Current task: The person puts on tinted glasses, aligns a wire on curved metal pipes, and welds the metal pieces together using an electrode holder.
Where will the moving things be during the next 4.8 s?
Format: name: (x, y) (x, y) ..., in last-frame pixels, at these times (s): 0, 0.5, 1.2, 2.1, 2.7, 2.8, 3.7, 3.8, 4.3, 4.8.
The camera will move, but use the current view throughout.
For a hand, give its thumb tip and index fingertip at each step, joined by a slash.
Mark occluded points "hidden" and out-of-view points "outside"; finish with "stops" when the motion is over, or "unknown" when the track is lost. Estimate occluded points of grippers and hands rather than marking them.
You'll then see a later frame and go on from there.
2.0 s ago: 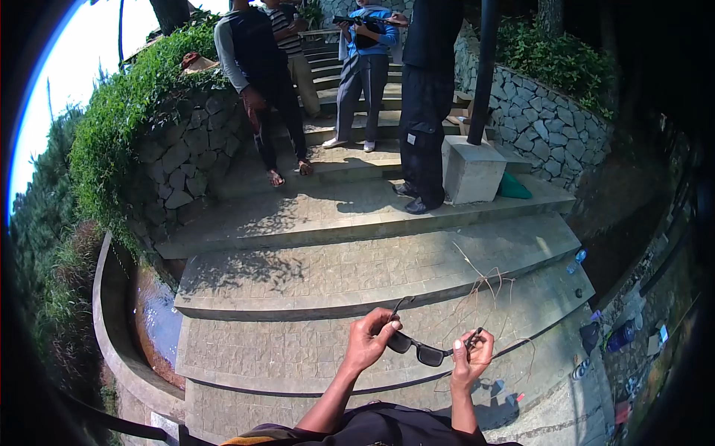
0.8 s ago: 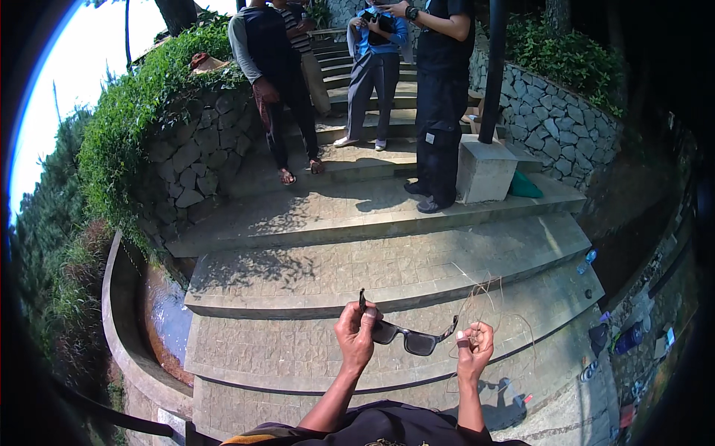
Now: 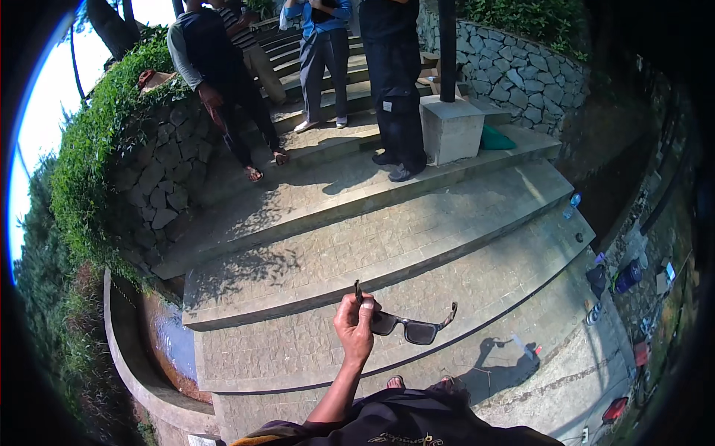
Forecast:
black tinted glasses: (402, 324) (443, 311) (536, 314) (613, 348) (638, 344) (636, 349) hidden hidden outside outside
tangled bundle of thin wire: (482, 362) (493, 398) hidden outside hidden hidden (481, 441) (487, 444) outside outside
left hand: (369, 300)/(370, 299) (420, 277)/(420, 280) (531, 277)/(527, 280) (627, 314)/(621, 318) (652, 318)/(646, 322) (650, 324)/(645, 327) unknown
right hand: (444, 390)/(447, 389) (482, 409)/(482, 408) (446, 433)/(444, 436) outside (474, 400)/(469, 405) (487, 397)/(482, 401) (486, 427)/(483, 429) (493, 430)/(489, 433) (497, 440)/(490, 445) outside

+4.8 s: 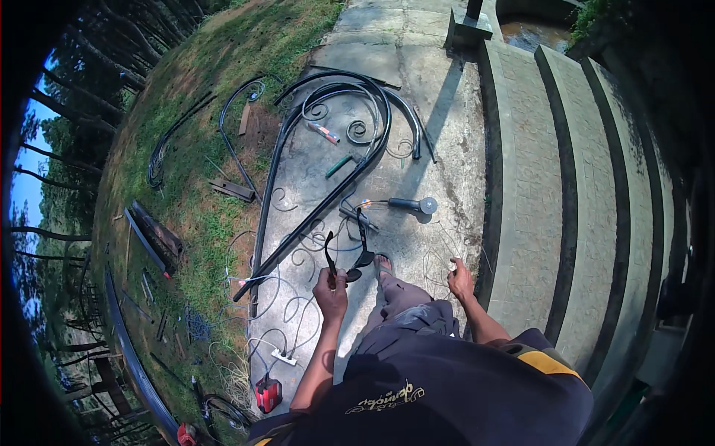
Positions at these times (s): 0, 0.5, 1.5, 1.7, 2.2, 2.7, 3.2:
black tinted glasses: (357, 265) (381, 205) (361, 237) (357, 239) (372, 241) (382, 234) (413, 166)
tangled bundle of thin wire: (449, 248) (459, 255) (421, 284) (441, 268) (436, 255) (421, 265) (421, 265)
left hand: (341, 270)/(340, 277) (368, 204)/(362, 208) (353, 236)/(348, 234) (349, 239)/(343, 237) (364, 244)/(360, 246) (376, 236)/(370, 237) (393, 155)/(385, 159)
right hand: (450, 275)/(452, 262) (456, 276)/(469, 260) (417, 303)/(434, 298) (437, 283)/(443, 280) (428, 268)/(432, 263) (390, 281)/(390, 282) (470, 204)/(488, 196)

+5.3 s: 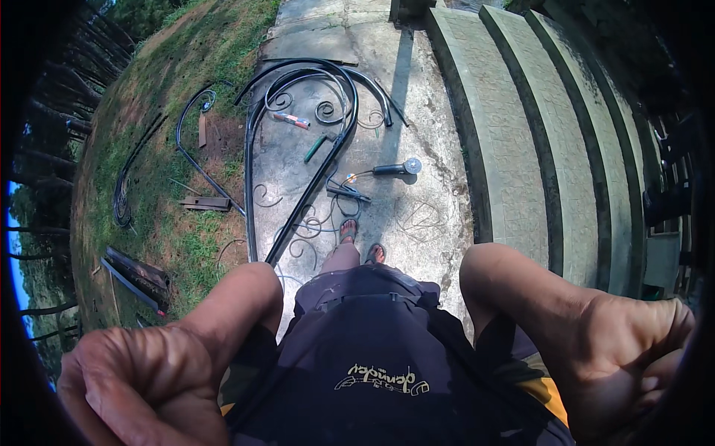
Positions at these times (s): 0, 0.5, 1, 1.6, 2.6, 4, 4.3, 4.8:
single bent length of wire: hidden hidden hidden hidden hidden hidden (396, 220) (344, 188)

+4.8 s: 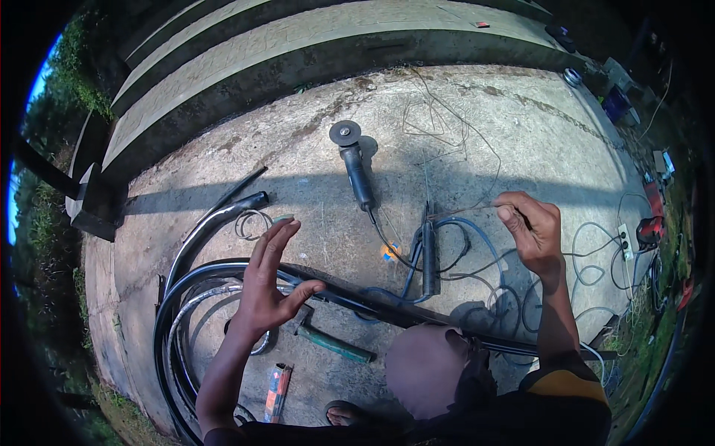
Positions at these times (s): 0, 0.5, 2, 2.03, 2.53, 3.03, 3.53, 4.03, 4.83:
single bent length of wire: (492, 190) (146, 277) (228, 380) (237, 386) (248, 409) (273, 404) (259, 440) (183, 421) (246, 408)
left hand: (320, 288)/(294, 232) (164, 306)/(176, 313) (263, 386)/(256, 363) (284, 390)/(278, 365) (271, 424)/(286, 396) (282, 409)/(273, 407) (184, 435)/(181, 411) (80, 368)/(83, 352) (255, 370)/(256, 367)
right hand: (499, 204)/(497, 202) (417, 152)/(415, 129) (391, 269)/(382, 242) (349, 291)/(338, 258) (287, 389)/(297, 380) (327, 339)/(344, 331) (295, 387)/(295, 379) (291, 433)/(289, 432) (403, 269)/(398, 254)

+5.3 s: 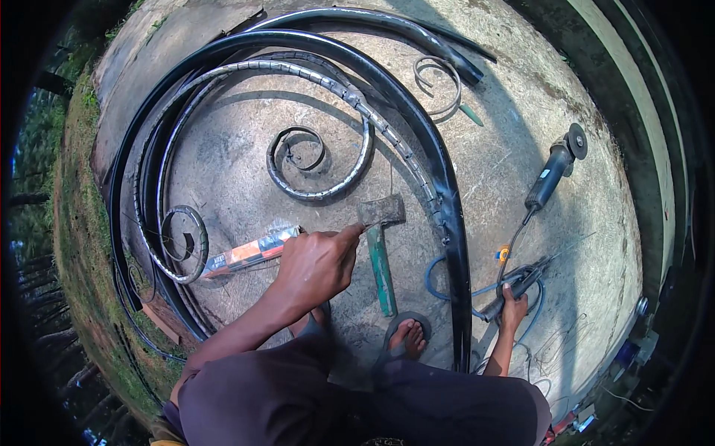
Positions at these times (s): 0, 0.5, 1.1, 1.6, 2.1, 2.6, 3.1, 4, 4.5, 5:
single bent length of wire: (307, 248) (311, 249) (320, 248) (343, 273) (349, 296) stops
welding electrode holder with rod: (516, 288) (593, 318) (505, 339) (499, 339) (498, 344) (489, 337) (492, 336) (528, 326) (529, 322) (514, 337)
left hand: (349, 248)/(358, 229) (354, 256)/(365, 237) (363, 256)/(370, 241) (384, 280)/(396, 265) (399, 289)/(403, 279) (396, 289)/(402, 280) (396, 291)/(407, 279) (388, 292)/(398, 279) (384, 295)/(398, 281) (393, 295)/(402, 282)
right hand: (506, 286)/(516, 288) (582, 321)/(593, 305) (497, 362)/(516, 349) (490, 362)/(515, 348) (489, 368)/(512, 352) (487, 364)/(509, 347) (494, 364)/(515, 347) (538, 363)/(558, 334) (547, 368)/(566, 334) (517, 368)/(537, 346)

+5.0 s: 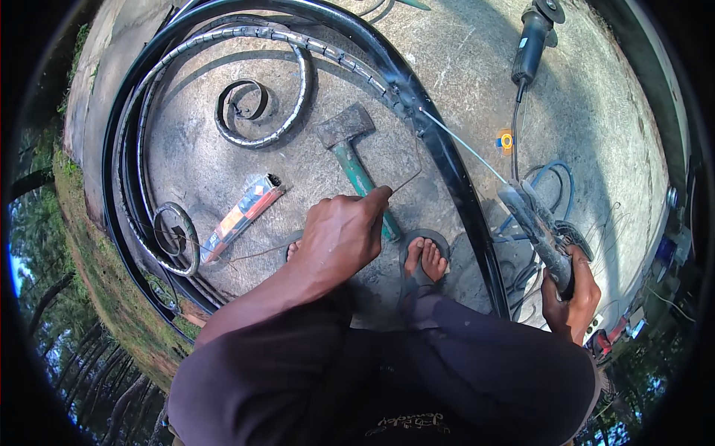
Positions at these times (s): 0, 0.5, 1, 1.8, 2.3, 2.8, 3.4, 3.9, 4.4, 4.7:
welding electrode holder with rod: (541, 236) (523, 241) (520, 238) (520, 238) (515, 235) (508, 240) (499, 237) stops
right hand: (554, 276)/(572, 245) (536, 277)/(552, 249) (534, 275)/(551, 244) (533, 275)/(550, 246) (529, 271)/(546, 244) (510, 272)/(531, 250) (506, 275)/(525, 250) stops

